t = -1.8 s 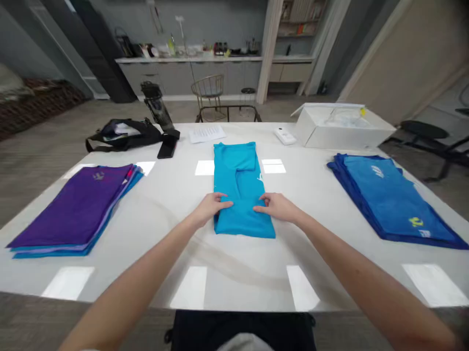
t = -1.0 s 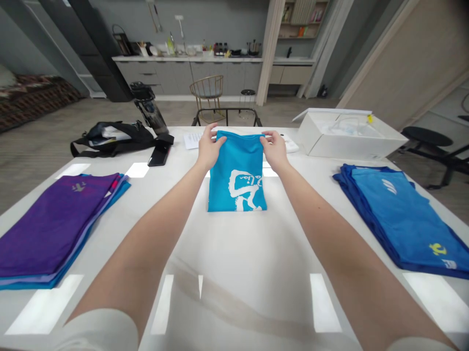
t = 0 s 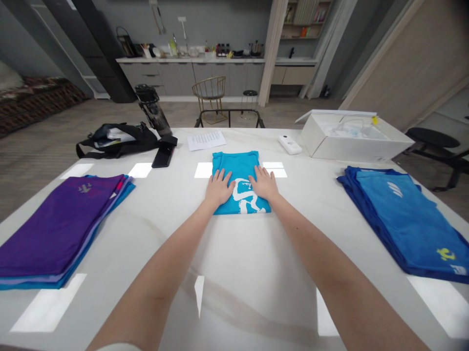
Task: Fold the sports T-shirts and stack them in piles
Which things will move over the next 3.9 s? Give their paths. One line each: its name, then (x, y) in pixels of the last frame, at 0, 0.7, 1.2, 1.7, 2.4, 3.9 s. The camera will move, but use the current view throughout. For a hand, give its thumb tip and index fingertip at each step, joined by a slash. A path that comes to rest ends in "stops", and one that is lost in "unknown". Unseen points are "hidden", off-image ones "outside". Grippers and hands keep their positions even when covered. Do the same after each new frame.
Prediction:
turquoise T-shirt with white print: (239, 182) (238, 184) (240, 194) (245, 254) (244, 241) (243, 244)
left hand: (234, 181)/(231, 172) (223, 214)/(216, 201) (214, 220)/(214, 213) (214, 294)/(213, 286) (219, 196)/(218, 197) (240, 226)/(240, 211)
right hand: (250, 175)/(254, 166) (265, 215)/(266, 205) (267, 219)/(270, 226) (281, 287)/(289, 297) (262, 196)/(265, 197) (247, 225)/(245, 209)

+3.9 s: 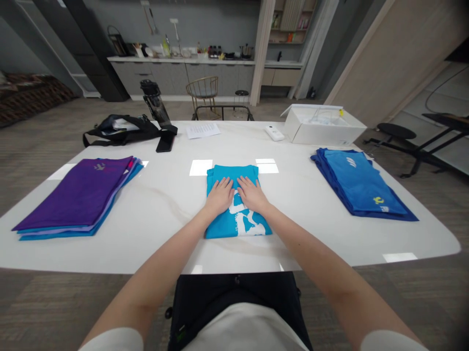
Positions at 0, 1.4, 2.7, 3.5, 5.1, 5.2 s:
turquoise T-shirt with white print: (236, 200) (236, 200) (236, 203) (247, 198) (360, 178) (352, 179)
left hand: (233, 189)/(233, 180) (232, 241)/(236, 222) (223, 176)/(214, 171) (237, 162)/(236, 164) (343, 148)/(339, 147) (338, 153)/(332, 146)
right hand: (239, 188)/(238, 179) (244, 239)/(234, 223) (246, 174)/(255, 173) (276, 175)/(277, 180) (387, 140)/(383, 145) (376, 146)/(377, 145)

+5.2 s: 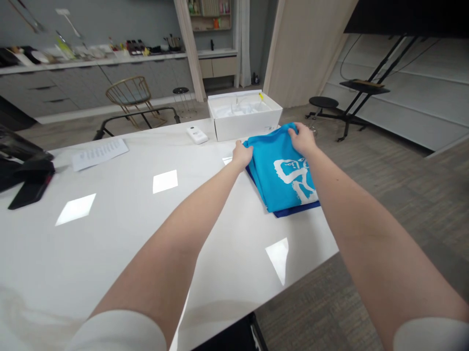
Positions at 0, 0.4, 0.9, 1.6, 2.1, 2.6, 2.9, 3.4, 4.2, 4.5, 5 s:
purple T-shirt with pink-striped sleeve: outside outside outside outside outside outside outside outside outside (38, 266) (54, 265)
left hand: (253, 146)/(248, 138) (276, 183)/(275, 172) (270, 209)/(274, 207) (262, 236)/(267, 228) (123, 256)/(138, 249) (7, 290)/(30, 277) outside outside (52, 273)/(68, 267) (86, 249)/(89, 249) (92, 250)/(78, 239)
right hand: (288, 128)/(291, 127) (283, 160)/(284, 154) (321, 204)/(315, 196) (307, 208)/(300, 201) (166, 229)/(168, 226) (89, 252)/(99, 249) (86, 261)/(95, 256) outside (109, 233)/(100, 231) (170, 206)/(167, 204) (128, 249)/(138, 235)

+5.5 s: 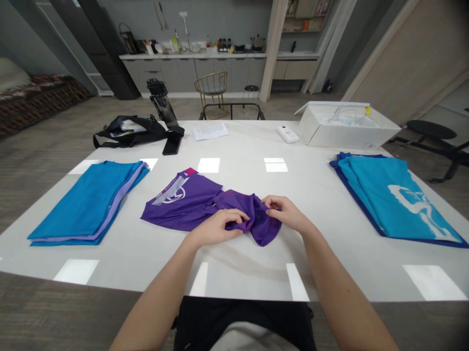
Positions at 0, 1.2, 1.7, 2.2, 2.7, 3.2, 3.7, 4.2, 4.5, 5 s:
purple T-shirt with pink-striped sleeve: (214, 205) (238, 229) (239, 228) (237, 226) (236, 218) (240, 219) (241, 220) (242, 218) (244, 214) (243, 197)
left hand: (243, 231)/(242, 233) (243, 208)/(246, 201) (239, 198)/(239, 199) (206, 182)/(206, 185) (166, 189)/(152, 182) (216, 196)/(212, 185) (218, 189)/(213, 180) (230, 178)/(218, 172) (231, 167)/(221, 162) (231, 152)/(223, 146)
right hand: (265, 212)/(269, 212) (256, 202)/(256, 195) (252, 198)/(254, 193) (249, 203)/(249, 204) (286, 198)/(287, 198) (273, 190)/(273, 190) (292, 181)/(295, 176) (250, 178)/(254, 168) (249, 167)/(254, 159) (248, 155)/(255, 147)

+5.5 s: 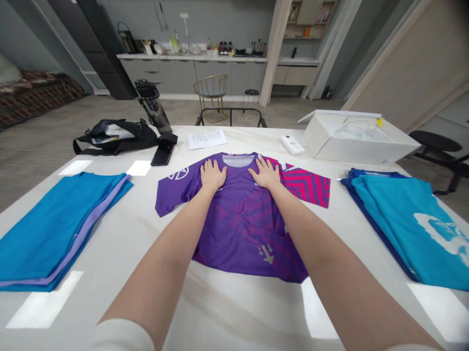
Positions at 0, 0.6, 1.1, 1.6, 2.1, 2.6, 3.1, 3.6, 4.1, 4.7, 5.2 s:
purple T-shirt with pink-striped sleeve: (240, 214) (240, 213) (241, 213) (241, 215) (242, 226) (241, 249) (246, 261) (243, 247) (241, 243) (244, 243) (242, 233)
left hand: (226, 166)/(216, 161) (227, 171)/(218, 162) (235, 197)/(235, 188) (236, 236)/(234, 224) (218, 271)/(225, 266) outside outside (201, 237)/(193, 226) (206, 190)/(199, 181) (216, 176)/(211, 167) (225, 163)/(218, 156)
right hand: (249, 168)/(257, 159) (249, 174)/(254, 164) (247, 195)/(248, 185) (252, 245)/(257, 235) (277, 279)/(273, 272) outside outside/(319, 330) (294, 233)/(296, 227) (276, 196)/(276, 191) (271, 171)/(271, 169) (253, 165)/(260, 157)

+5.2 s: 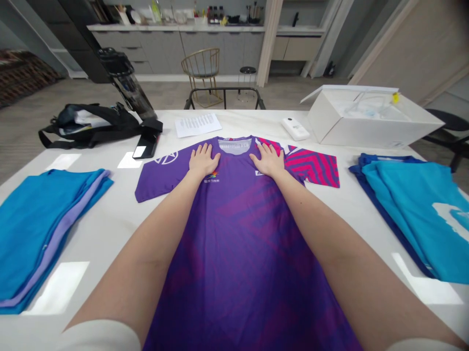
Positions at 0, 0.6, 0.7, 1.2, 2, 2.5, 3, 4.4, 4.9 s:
left hand: (219, 153)/(211, 145) (220, 148)/(211, 140) (219, 149)/(211, 141) (218, 159)/(210, 150) (237, 190)/(232, 173) (247, 217)/(237, 196) unknown
right hand: (250, 154)/(258, 145) (250, 148)/(258, 139) (251, 147)/(257, 139) (287, 149)/(292, 150) (270, 180)/(272, 164) (267, 204)/(270, 184) (271, 211)/(273, 189) (308, 341)/(299, 290) outside

